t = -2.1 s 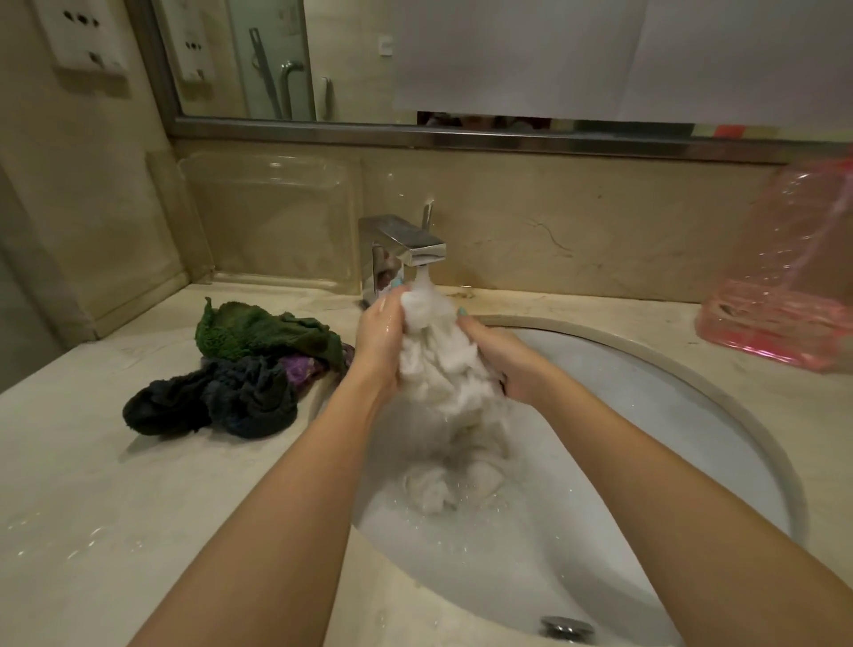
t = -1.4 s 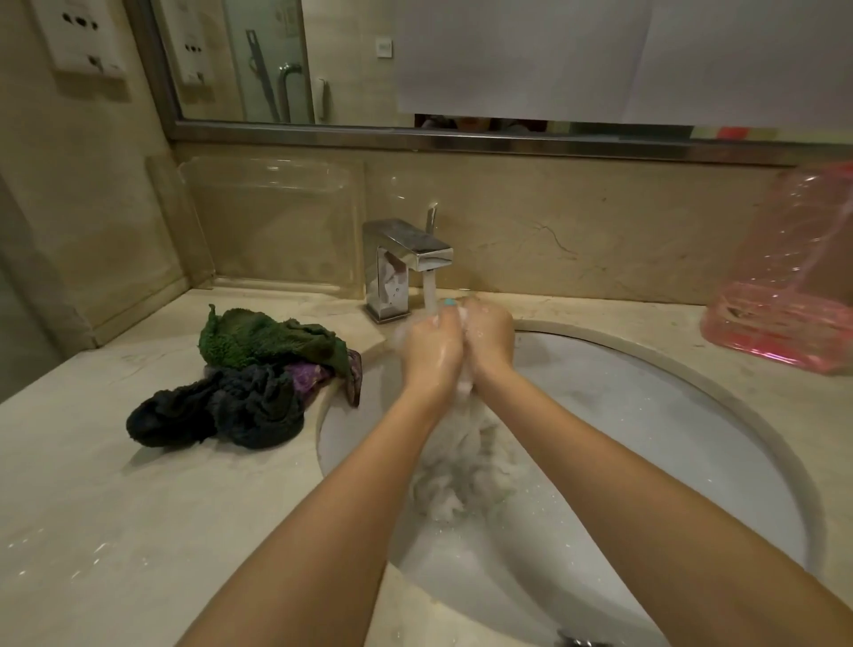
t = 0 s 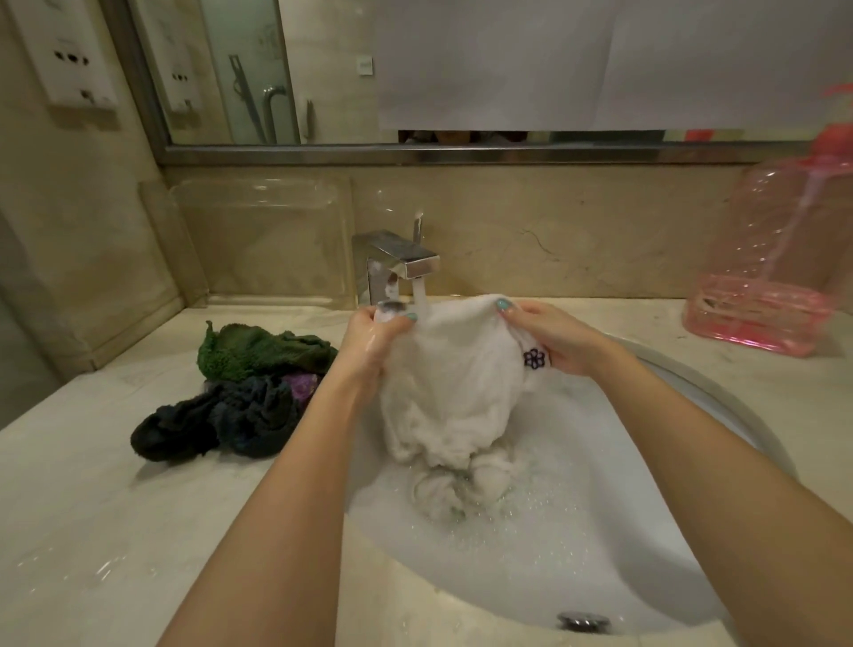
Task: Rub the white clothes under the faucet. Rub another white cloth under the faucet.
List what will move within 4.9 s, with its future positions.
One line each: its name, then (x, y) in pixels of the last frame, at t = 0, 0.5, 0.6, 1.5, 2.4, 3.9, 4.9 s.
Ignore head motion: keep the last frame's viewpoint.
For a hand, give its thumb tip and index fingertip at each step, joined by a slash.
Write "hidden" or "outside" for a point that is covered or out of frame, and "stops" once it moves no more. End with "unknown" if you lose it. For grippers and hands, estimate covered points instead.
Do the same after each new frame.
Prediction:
white cloth with dark label and flower motif: (450, 376) (441, 387) (445, 397) (443, 410) (453, 377) (290, 383) (254, 406)
left hand: (415, 312)/(406, 315) (421, 316)/(424, 332) (454, 350)/(443, 362) (425, 301)/(445, 319) (460, 267)/(447, 283) (232, 348)/(243, 339) (538, 439)/(529, 404)
right hand: (494, 305)/(481, 324) (454, 311)/(451, 332) (451, 307)/(449, 326) (448, 287)/(435, 319) (455, 308)/(449, 321) (308, 368)/(320, 365) (560, 439)/(569, 405)

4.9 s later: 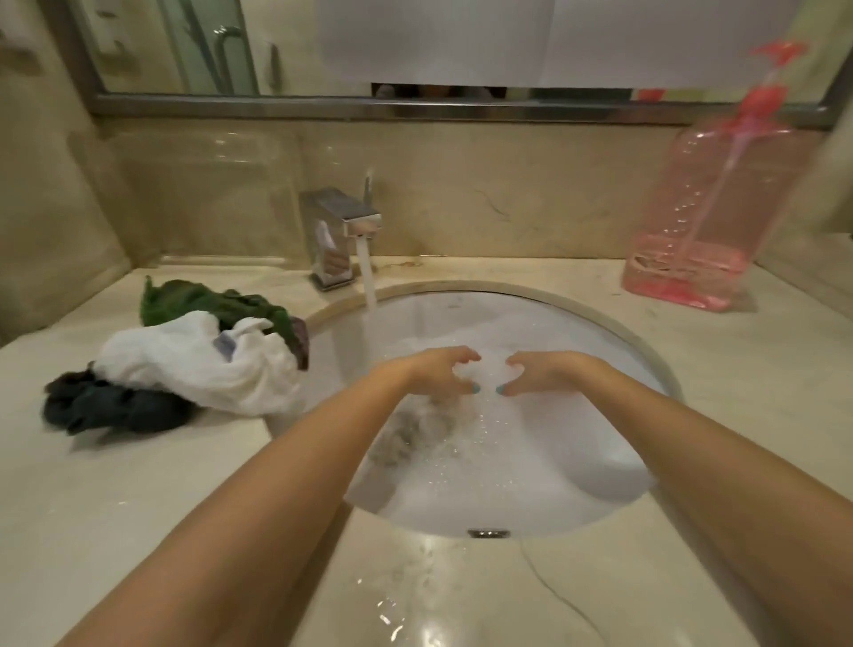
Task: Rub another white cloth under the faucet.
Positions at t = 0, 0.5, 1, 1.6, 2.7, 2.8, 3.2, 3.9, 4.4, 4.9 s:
off-white cloth: (416, 432) (419, 429) (409, 444) (401, 359) (397, 360) (402, 351) (395, 357) (384, 340) (377, 378) (400, 360)
left hand: (476, 389)/(473, 358) (436, 387)/(445, 385) (412, 415)/(409, 410) (378, 313)/(383, 304) (345, 273)/(354, 262) (363, 274)/(365, 279) (362, 274)/(370, 297) (324, 249)/(340, 271) (354, 274)/(370, 286) (352, 281)/(355, 290)
right hand: (499, 389)/(512, 358) (466, 420)/(451, 408) (454, 429)/(468, 430) (392, 327)/(386, 310) (399, 297)/(399, 292) (413, 288)/(414, 272) (383, 287)/(387, 277) (390, 265)/(395, 279) (359, 274)/(345, 298) (414, 278)/(427, 290)

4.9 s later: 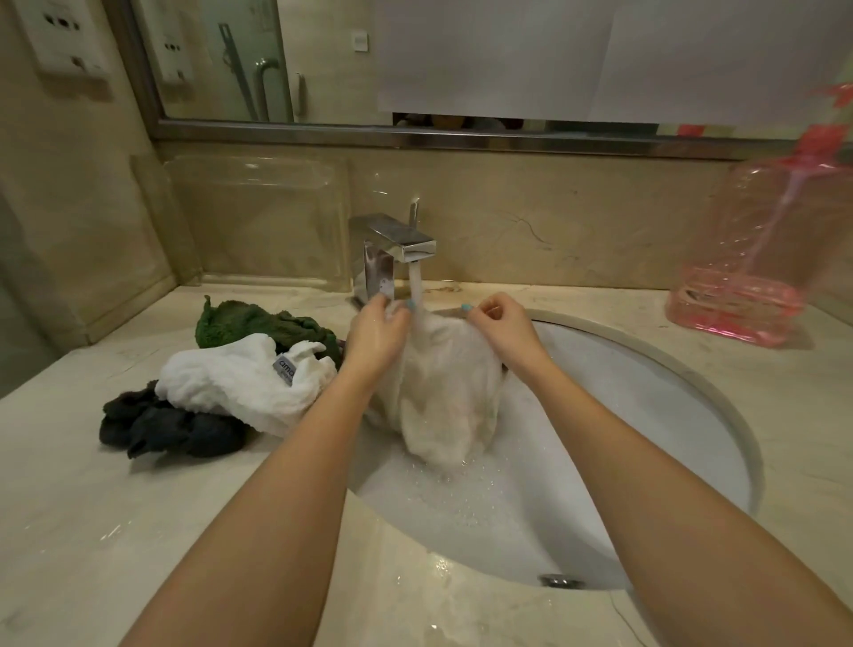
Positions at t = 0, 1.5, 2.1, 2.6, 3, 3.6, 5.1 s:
off-white cloth: (444, 387) (427, 343) (436, 379) (444, 373) (426, 378) (422, 361) (453, 382)
left hand: (403, 306)/(404, 315) (374, 288)/(390, 305) (416, 300)/(436, 317) (438, 298)/(446, 319) (416, 293)/(433, 310) (342, 277)/(370, 294) (437, 291)/(454, 311)
right hand: (464, 305)/(476, 317) (471, 292)/(463, 308) (445, 299)/(429, 315) (470, 305)/(457, 323) (447, 295)/(443, 318) (448, 306)/(443, 318) (436, 281)/(421, 311)

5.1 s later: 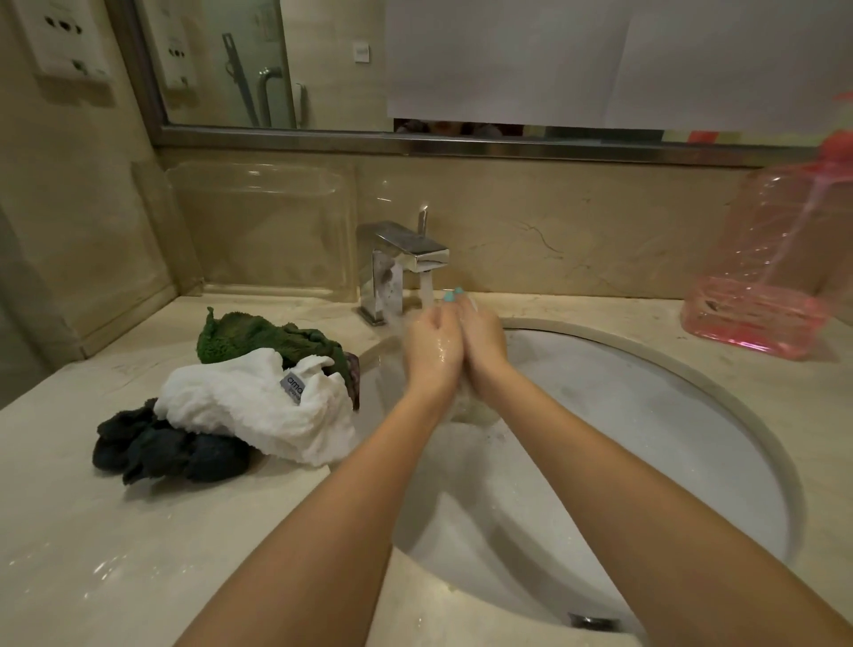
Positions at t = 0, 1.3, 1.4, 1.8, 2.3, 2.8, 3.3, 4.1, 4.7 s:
off-white cloth: (465, 398) (429, 360) (442, 354) (441, 350) (442, 364) (436, 384) (464, 385) (442, 385) (435, 418)
left hand: (448, 303)/(466, 323) (380, 283)/(402, 299) (422, 289)/(417, 309) (416, 305)/(428, 313) (400, 309)/(412, 311) (425, 295)/(427, 301) (461, 347)/(442, 364) (390, 282)/(376, 304) (417, 313)/(430, 318)
right hand: (447, 292)/(431, 323) (464, 327)/(415, 371) (462, 306)/(417, 338) (439, 306)/(429, 321) (466, 311)/(466, 328) (469, 301)/(462, 309) (514, 283)/(502, 294) (457, 303)/(438, 313) (429, 312)/(422, 342)

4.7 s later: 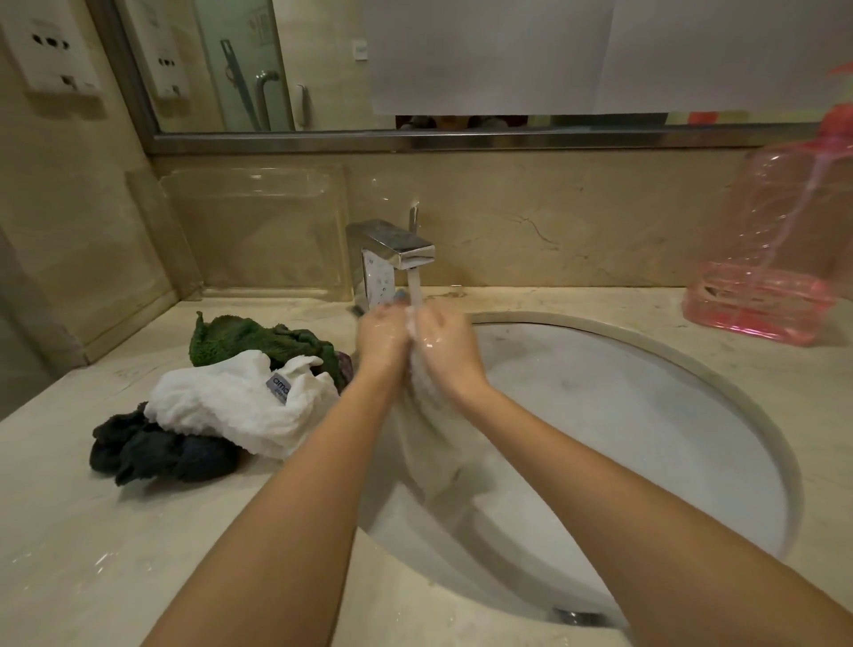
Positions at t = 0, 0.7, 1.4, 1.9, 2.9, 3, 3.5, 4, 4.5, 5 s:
off-white cloth: (426, 414) (420, 374) (452, 378) (426, 365) (437, 350) (417, 341) (451, 347) (413, 380) (408, 396) (424, 346)
left hand: (408, 310)/(420, 315) (397, 300)/(394, 294) (444, 357)/(436, 355) (397, 290)/(401, 303) (390, 272)/(405, 283) (365, 272)/(377, 283) (407, 306)/(396, 323) (392, 308)/(403, 319) (397, 311)/(403, 321) (371, 285)/(404, 296)
right hand: (417, 308)/(409, 338) (432, 354)/(429, 346) (482, 282)/(472, 299) (426, 301)/(425, 314) (464, 301)/(463, 334) (445, 320)/(452, 350) (496, 283)/(490, 306) (403, 295)/(391, 327) (406, 307)/(398, 340) (451, 306)/(407, 357)

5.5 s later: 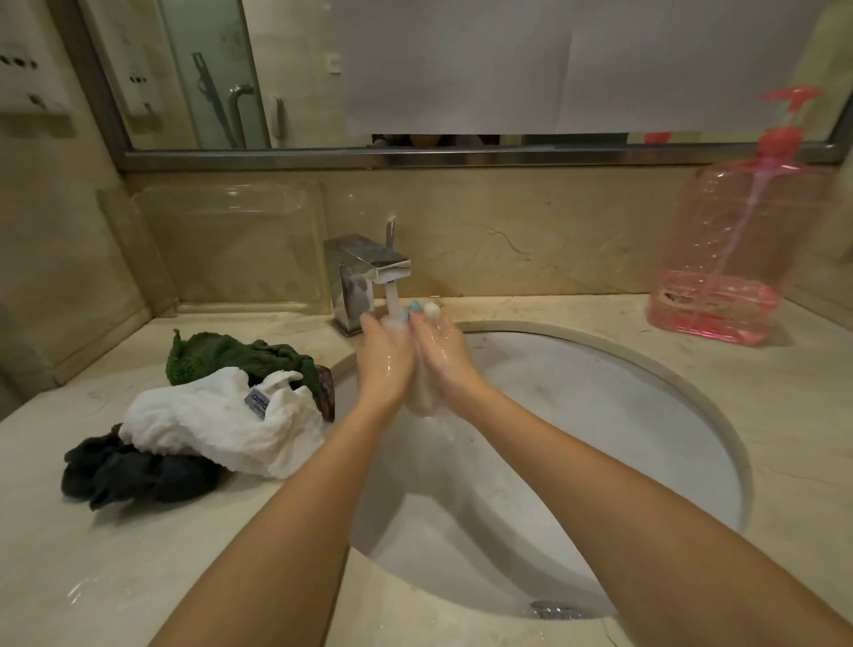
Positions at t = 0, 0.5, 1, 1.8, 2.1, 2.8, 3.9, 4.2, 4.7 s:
white cloth with dark label and flower motif: (224, 420) (224, 420) (224, 420) (224, 420) (251, 417) (424, 347) (482, 468) (479, 489) (459, 477)
off-white cloth: (418, 367) (399, 366) (410, 365) (376, 433) (348, 455) (456, 466) (586, 474) (589, 484) (542, 453)
green cloth: (239, 358) (239, 358) (239, 358) (239, 358) (239, 358) (375, 254) (485, 390) (480, 404) (468, 387)
dark navy cloth: (137, 472) (137, 472) (137, 472) (137, 472) (137, 472) (359, 412) (437, 456) (419, 482) (410, 486)
left hand: (402, 312)/(377, 315) (372, 319)/(388, 327) (360, 314)/(379, 324) (323, 349)/(329, 360) (209, 392)/(152, 373) (398, 291)/(346, 236) (481, 394)/(467, 362) (480, 444)/(464, 410) (451, 419)/(458, 384)
right hand: (411, 309)/(403, 320) (409, 309)/(398, 325) (426, 290)/(414, 307) (365, 328)/(381, 360) (282, 346)/(298, 371) (414, 284)/(436, 288) (532, 410)/(516, 405) (510, 424)/(506, 407) (479, 377)/(482, 382)

